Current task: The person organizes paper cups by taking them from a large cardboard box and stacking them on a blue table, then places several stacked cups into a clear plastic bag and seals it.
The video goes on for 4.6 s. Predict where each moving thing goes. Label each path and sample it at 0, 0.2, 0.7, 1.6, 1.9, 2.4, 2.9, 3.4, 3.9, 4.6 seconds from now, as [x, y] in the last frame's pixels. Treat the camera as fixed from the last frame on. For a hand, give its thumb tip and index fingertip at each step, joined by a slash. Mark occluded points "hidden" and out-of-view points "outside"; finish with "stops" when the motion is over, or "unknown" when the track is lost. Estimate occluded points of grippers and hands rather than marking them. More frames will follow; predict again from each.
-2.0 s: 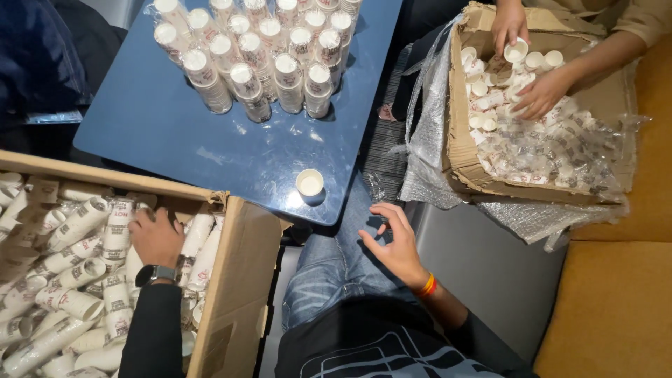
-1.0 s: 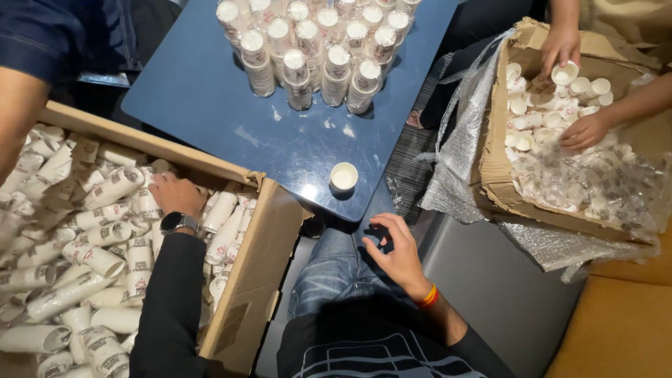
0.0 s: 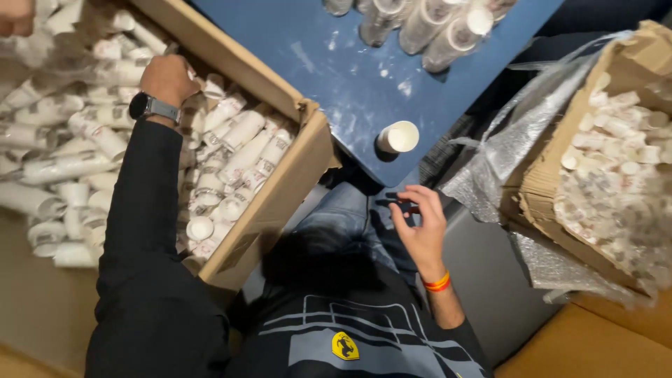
white paper cup with red print: [193, 76] [196, 97] [382, 175] [379, 165] [378, 150] [380, 161] [402, 148] [440, 147] hidden hidden
white paper cup with red print: hidden [223, 106] [431, 184] [404, 165] [428, 143] [409, 137] [411, 136] hidden hidden hidden
white paper cup with red print: hidden hidden hidden hidden hidden hidden hidden hidden [589, 193] [609, 180]
left hand: [198, 87]/[188, 73] [209, 118]/[208, 86] [376, 194]/[387, 156] [375, 189]/[379, 145] [375, 176]/[373, 132] [374, 186]/[377, 141] [393, 173]/[406, 124] [435, 164]/[457, 139] [443, 224]/[468, 206] [432, 245]/[438, 227]
right hand: [393, 204]/[401, 193] [386, 200]/[399, 186] [416, 194]/[441, 159] [395, 190]/[411, 153] [417, 161]/[430, 131] [397, 153]/[409, 142] [402, 171]/[433, 131] [505, 232]/[526, 217] [583, 194]/[587, 190] [601, 188]/[603, 193]

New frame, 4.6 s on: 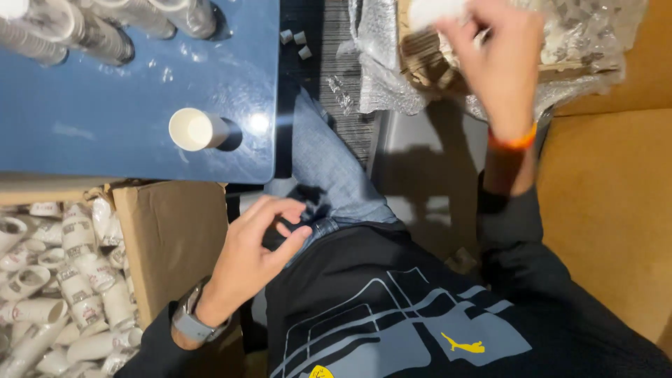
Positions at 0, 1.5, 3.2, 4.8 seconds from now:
white paper cup with red print: [436, 13] [168, 132] hidden hidden
left hand: [304, 231]/[299, 208] [175, 205]/[152, 159] [33, 363]/[31, 368] outside
right hand: [434, 29]/[443, 31] [198, 146]/[178, 138] [233, 156]/[233, 113] [243, 207]/[225, 177]

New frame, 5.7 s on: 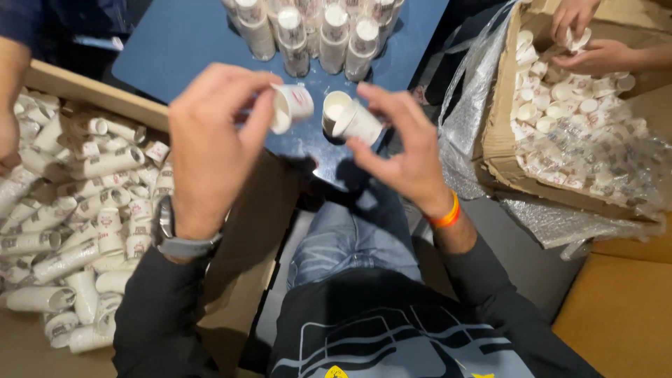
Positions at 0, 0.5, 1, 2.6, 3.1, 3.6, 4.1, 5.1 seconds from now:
clear plastic bag: hidden hidden hidden hidden hidden hidden [474, 245] [416, 218]
white paper cup with red print: [291, 106] [332, 90] [350, 90] hidden hidden hidden hidden hidden
white paper cup with red print: [360, 124] [349, 103] hidden hidden hidden hidden hidden hidden
left hand: [276, 103]/[279, 91] [325, 73]/[322, 65] [347, 78]/[343, 72] unknown
right hand: [350, 146]/[360, 94] [344, 121]/[356, 92] [343, 126]/[365, 76] [301, 354]/[298, 344] [461, 330]/[464, 316] [462, 350]/[467, 346] [492, 281]/[503, 275] [426, 226]/[437, 220]

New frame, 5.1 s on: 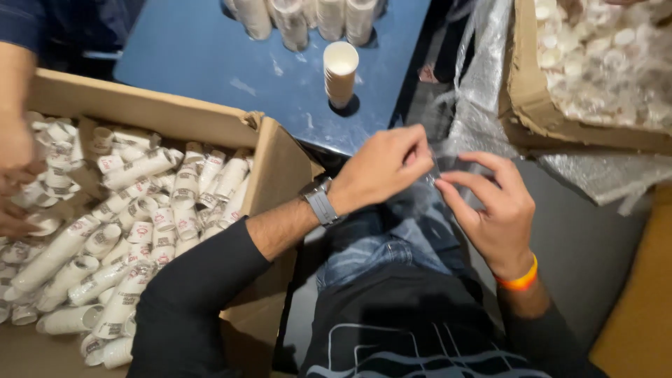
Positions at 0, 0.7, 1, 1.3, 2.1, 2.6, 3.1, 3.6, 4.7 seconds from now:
stack of white paper cups: [339, 73] [339, 73] [339, 73] [339, 73] [339, 73] [339, 73] [337, 83] [521, 77] [499, 154]
clear plastic bag: [428, 178] [421, 165] [393, 187] [392, 172] [380, 178] [428, 176] [407, 191] [411, 159] [420, 172]
left hand: [429, 162]/[417, 157] [409, 136]/[403, 144] [409, 140]/[404, 149] [409, 117]/[407, 125] [467, 336]/[488, 296] [440, 218]/[460, 140] [416, 203]/[430, 179] [429, 185]/[436, 145] [439, 200]/[451, 155]
right hand: [441, 184]/[451, 175] [427, 187]/[453, 168] [420, 193]/[442, 159] [429, 184]/[441, 177] [465, 275]/[474, 288] [456, 191]/[459, 170] [331, 116]/[334, 45] [481, 113]/[525, 62] [451, 187]/[488, 135]

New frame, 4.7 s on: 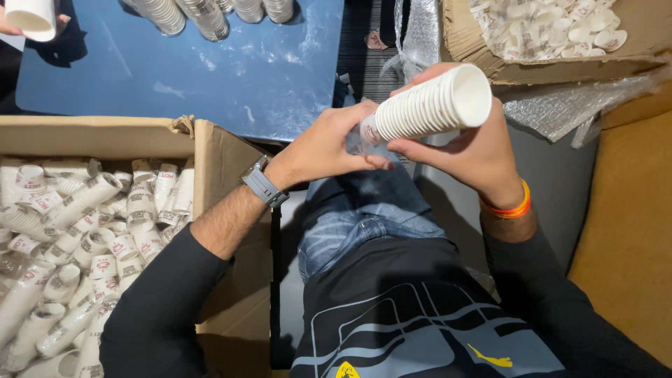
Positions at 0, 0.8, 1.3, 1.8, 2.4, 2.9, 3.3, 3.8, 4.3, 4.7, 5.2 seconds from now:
stack of white paper cups: [430, 107] [413, 76] [400, 91] [369, 120] [347, 138] [364, 124] [355, 176] [347, 187] [350, 151] [341, 84] [251, 17]
clear plastic bag: [364, 142] [350, 169] [349, 176] [352, 169] [346, 162] [368, 116] [356, 171] [348, 187] [352, 155] [342, 83] [252, 17]
left hand: [388, 167]/[392, 118] [380, 170]/[397, 112] [385, 159]/[395, 131] [385, 160]/[395, 107] [375, 154]/[382, 84] [377, 167]/[377, 73] [379, 156]/[386, 146] [376, 173]/[394, 99] [358, 118]/[369, 74] [283, 55]/[315, 60] [305, 69]/[296, 60]
right hand: [393, 152]/[418, 89] [388, 126]/[409, 68] [379, 142]/[390, 66] [371, 136]/[373, 116] [380, 144]/[378, 127] [382, 128]/[383, 116] [373, 117]/[370, 106] [359, 156]/[347, 125] [361, 148]/[352, 116] [331, 113]/[338, 63] [246, 47]/[271, 20]

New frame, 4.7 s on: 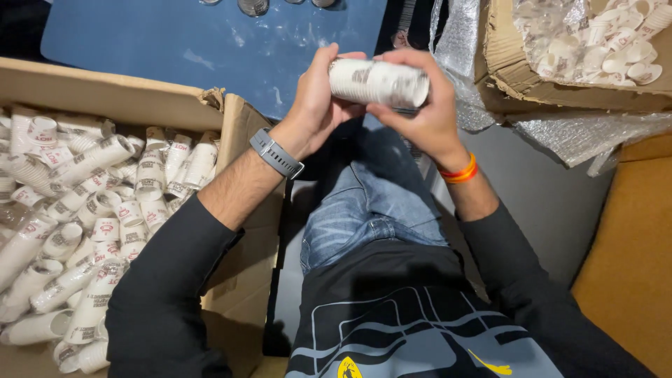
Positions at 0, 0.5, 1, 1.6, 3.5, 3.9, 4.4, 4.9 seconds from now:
stack of white paper cups: [378, 83] [296, 5] outside stops
clear plastic bag: [378, 83] [296, 5] outside stops
white paper cup with red print: hidden hidden hidden hidden hidden hidden [232, 191] [428, 215]
left hand: [330, 45]/[359, 56] [353, 62]/[344, 52] [382, 93]/[378, 81] [518, 19]/outside [260, 165]/[231, 145] [283, 168]/[264, 149] [277, 155]/[246, 135] [417, 162]/[416, 150]
right hand: [370, 110]/[388, 61] [290, 32]/[320, 9] [313, 91]/[317, 68] [320, 154]/[313, 126] [125, 158]/[123, 151] [148, 162]/[150, 157] [273, 204]/[262, 189] [436, 232]/[438, 221]

